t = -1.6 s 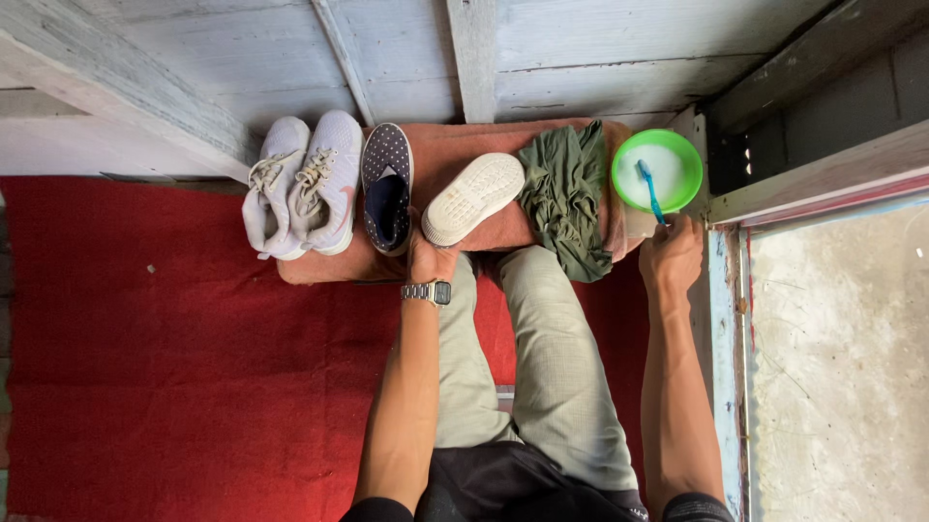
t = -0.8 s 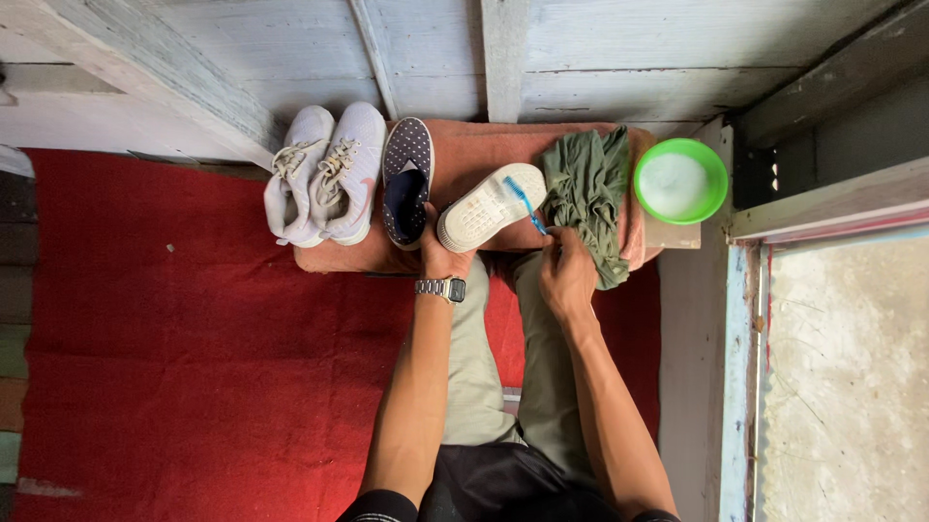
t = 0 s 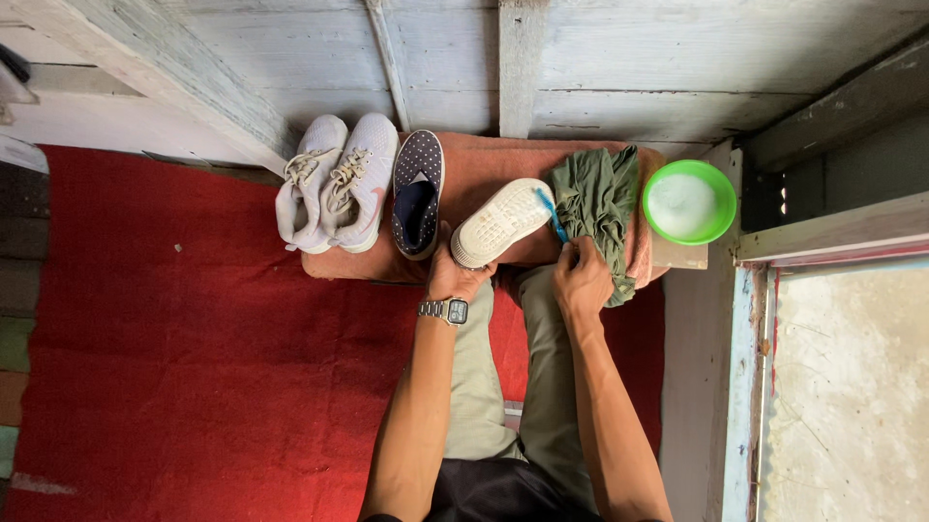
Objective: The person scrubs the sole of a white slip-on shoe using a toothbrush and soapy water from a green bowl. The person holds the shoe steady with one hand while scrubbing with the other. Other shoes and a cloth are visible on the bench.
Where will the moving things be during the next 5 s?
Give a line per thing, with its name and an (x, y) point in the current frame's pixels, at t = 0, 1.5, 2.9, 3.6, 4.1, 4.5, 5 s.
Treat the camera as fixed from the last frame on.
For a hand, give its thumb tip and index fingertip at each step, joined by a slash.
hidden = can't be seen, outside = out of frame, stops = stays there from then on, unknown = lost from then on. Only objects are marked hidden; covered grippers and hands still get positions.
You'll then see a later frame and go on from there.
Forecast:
white-soled slip-on shoe: (502, 222) (511, 260) (507, 230) (510, 224) stops
blue toothbrush: (555, 218) (550, 260) (559, 223) (564, 217) (554, 218) (564, 217) (550, 214)
left hand: (440, 216)/(471, 227) (456, 249)/(477, 253) (456, 230)/(481, 222) (459, 218)/(475, 219) (451, 214)/(473, 220) (451, 214)/(472, 227) (453, 207)/(476, 223)
right hand: (570, 248)/(570, 246) (566, 285)/(566, 290) (579, 253)/(576, 245) (578, 244)/(577, 241) (569, 245)/(569, 241) (576, 244)/(577, 240) (567, 237)/(567, 238)

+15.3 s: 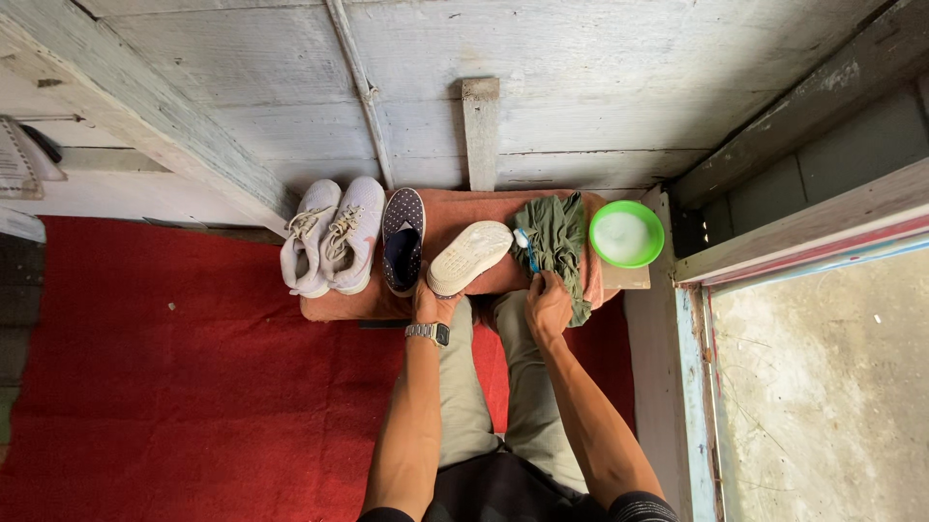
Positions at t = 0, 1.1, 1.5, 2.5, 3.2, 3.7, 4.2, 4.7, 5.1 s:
blue toothbrush: (530, 255) (508, 258) (515, 256) (508, 262) (504, 265) (513, 264) (505, 269) (508, 270) (513, 270)
right hand: (537, 277)/(538, 276) (521, 279)/(522, 277) (524, 281)/(525, 280) (520, 286)/(520, 283) (515, 286)/(518, 286) (524, 284)/(527, 284) stops

